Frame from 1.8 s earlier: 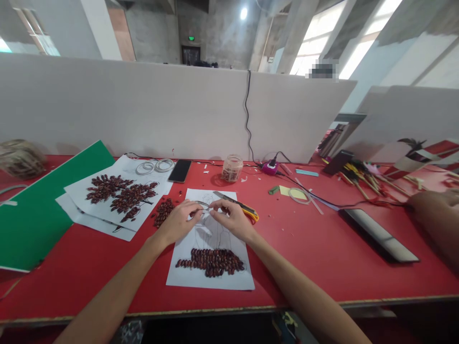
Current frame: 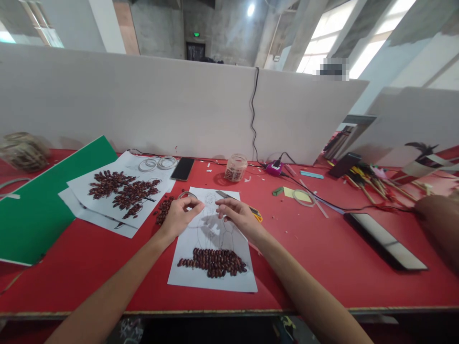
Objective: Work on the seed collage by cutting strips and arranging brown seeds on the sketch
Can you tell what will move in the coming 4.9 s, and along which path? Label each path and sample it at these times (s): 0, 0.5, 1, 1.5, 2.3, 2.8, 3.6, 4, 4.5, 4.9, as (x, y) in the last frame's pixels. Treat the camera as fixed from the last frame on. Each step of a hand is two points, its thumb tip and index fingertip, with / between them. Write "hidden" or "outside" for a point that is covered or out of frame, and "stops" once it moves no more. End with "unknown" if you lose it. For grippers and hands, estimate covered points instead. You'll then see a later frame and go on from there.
short white tape strip: (212, 204) (214, 213) (209, 228) (210, 229) (210, 230) (211, 230) (211, 229) hidden hidden hidden
left hand: (204, 204)/(203, 208) (196, 212)/(197, 217) (184, 224)/(198, 219) (184, 229)/(198, 225) (191, 232)/(201, 230) (191, 232)/(200, 231) (190, 232)/(200, 231) (191, 232)/(200, 231) (191, 231)/(201, 231) (188, 228)/(198, 228)
right hand: (220, 206)/(216, 204) (221, 209)/(226, 218) (214, 224)/(219, 231) (218, 221)/(220, 229) (220, 221)/(220, 229) (220, 220)/(220, 230) (225, 226)/(217, 229) (224, 234)/(208, 233) (240, 233)/(221, 231) (239, 235)/(223, 233)

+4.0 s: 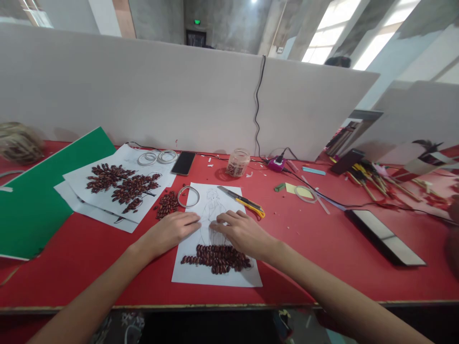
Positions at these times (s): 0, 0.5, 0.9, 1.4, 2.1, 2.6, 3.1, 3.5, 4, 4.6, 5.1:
thin white tape roll: (189, 196) (189, 196) (189, 196) (213, 197) (214, 202) (213, 204) (211, 207) (198, 194) stops
short white tape strip: hidden hidden hidden hidden hidden hidden hidden (229, 206) (224, 207) (226, 207) (226, 230)
left hand: (192, 227)/(202, 226) (193, 226)/(202, 226) (190, 224)/(199, 223) (218, 200)/(217, 203) (219, 206)/(222, 210) (220, 207)/(222, 212) (219, 210)/(220, 218) (211, 201)/(213, 198) (222, 205)/(222, 207) (223, 207)/(222, 210) (217, 212)/(219, 214)
right hand: (226, 230)/(210, 228) (242, 229)/(223, 226) (242, 230)/(226, 228) (224, 204)/(219, 190) (230, 203)/(229, 201) (225, 208)/(223, 208) (226, 209)/(221, 211) (234, 208)/(231, 206) (231, 211)/(223, 206) (231, 206)/(232, 211) (236, 223)/(236, 229)

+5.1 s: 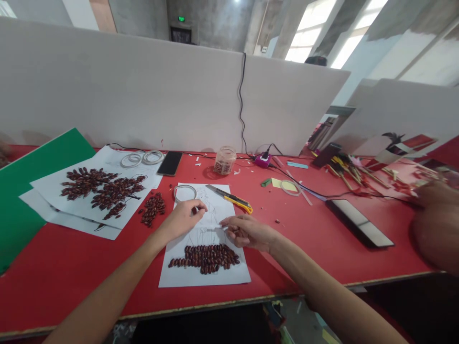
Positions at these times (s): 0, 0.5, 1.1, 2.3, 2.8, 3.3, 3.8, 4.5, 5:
thin white tape roll: (185, 193) (185, 193) (185, 193) (185, 193) (185, 193) (185, 193) (195, 196) (202, 202) (203, 204)
left hand: (205, 210)/(207, 212) (209, 220)/(208, 220) (209, 219)/(208, 220) (210, 222)/(208, 219) (208, 221)/(207, 220) (204, 214)/(206, 215) (199, 200)/(199, 203) (208, 207)/(212, 209) (210, 210)/(212, 214)
right hand: (223, 220)/(223, 226) (225, 215)/(222, 225) (225, 217)/(222, 226) (233, 231)/(216, 224) (240, 232)/(222, 227) (244, 229)/(229, 227) (240, 197)/(232, 193) (217, 210)/(209, 204) (212, 211)/(213, 203)

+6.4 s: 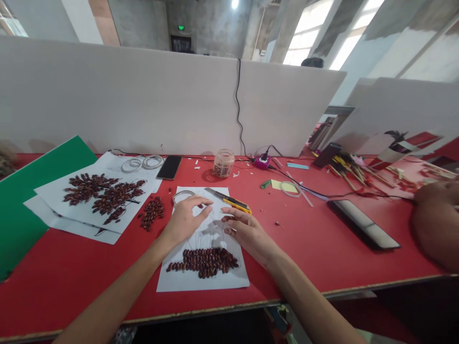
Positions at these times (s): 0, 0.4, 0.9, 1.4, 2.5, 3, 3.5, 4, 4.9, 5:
short white tape strip: (218, 222) (220, 212) (224, 221) (223, 225) (222, 226) (223, 226) hidden hidden hidden hidden
left hand: (209, 207)/(212, 204) (217, 209)/(217, 212) (227, 217)/(226, 220) (224, 221)/(224, 224) (223, 222)/(223, 225) (222, 222)/(224, 225) (225, 222)/(221, 217) (228, 230)/(221, 214) (219, 218)/(222, 217) (216, 215)/(222, 217)
right hand: (227, 220)/(222, 211) (230, 220)/(222, 211) (247, 251)/(238, 233) (243, 257)/(228, 239) (243, 256)/(229, 240) (243, 256)/(229, 239) (242, 255)/(229, 238) (241, 254)/(228, 239) (242, 211)/(234, 210) (242, 201)/(235, 197)

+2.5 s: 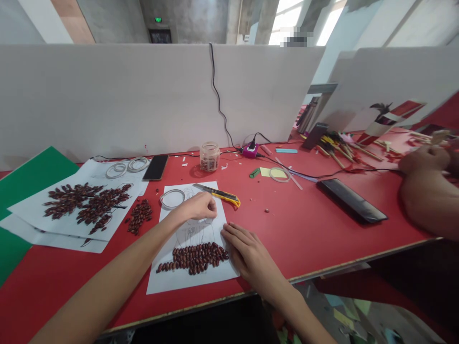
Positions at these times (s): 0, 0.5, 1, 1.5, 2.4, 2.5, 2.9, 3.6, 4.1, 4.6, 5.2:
yellow utility knife: (219, 195) (219, 195) (219, 195) (219, 195) (219, 195) (219, 195) (219, 193) (224, 211) (225, 213) (223, 214) (221, 217)
left hand: (212, 215)/(214, 218) (212, 215)/(214, 218) (214, 215)/(211, 210) (218, 222)/(210, 207) (208, 212)/(211, 210) (205, 209)/(211, 210) (183, 229)/(199, 226) (174, 224)/(186, 226) (180, 225)/(190, 226) (184, 224)/(193, 225) (190, 222)/(196, 217)
right hand: (233, 246)/(218, 232) (233, 246)/(218, 231) (232, 246)/(218, 231) (231, 244)/(217, 232) (229, 202)/(222, 201) (229, 192)/(223, 189) (222, 196)/(222, 194) (232, 210)/(223, 209) (231, 211)/(222, 210) (230, 213)/(221, 212) (239, 210)/(217, 217)

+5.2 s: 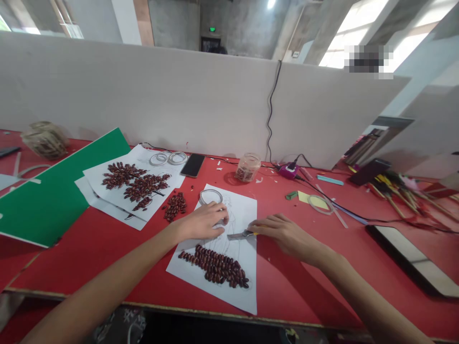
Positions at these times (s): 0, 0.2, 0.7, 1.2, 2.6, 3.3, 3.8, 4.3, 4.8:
left hand: (222, 228)/(227, 225) (221, 228)/(233, 216) (221, 228)/(234, 214) (224, 231)/(235, 213) (225, 235)/(234, 212) (225, 235)/(234, 212) (224, 236)/(234, 214) (225, 236)/(235, 216) (224, 226)/(232, 223)
right hand: (274, 231)/(248, 231) (275, 233)/(246, 231) (273, 235)/(247, 232) (274, 237)/(251, 234) (258, 235)/(248, 231) stops

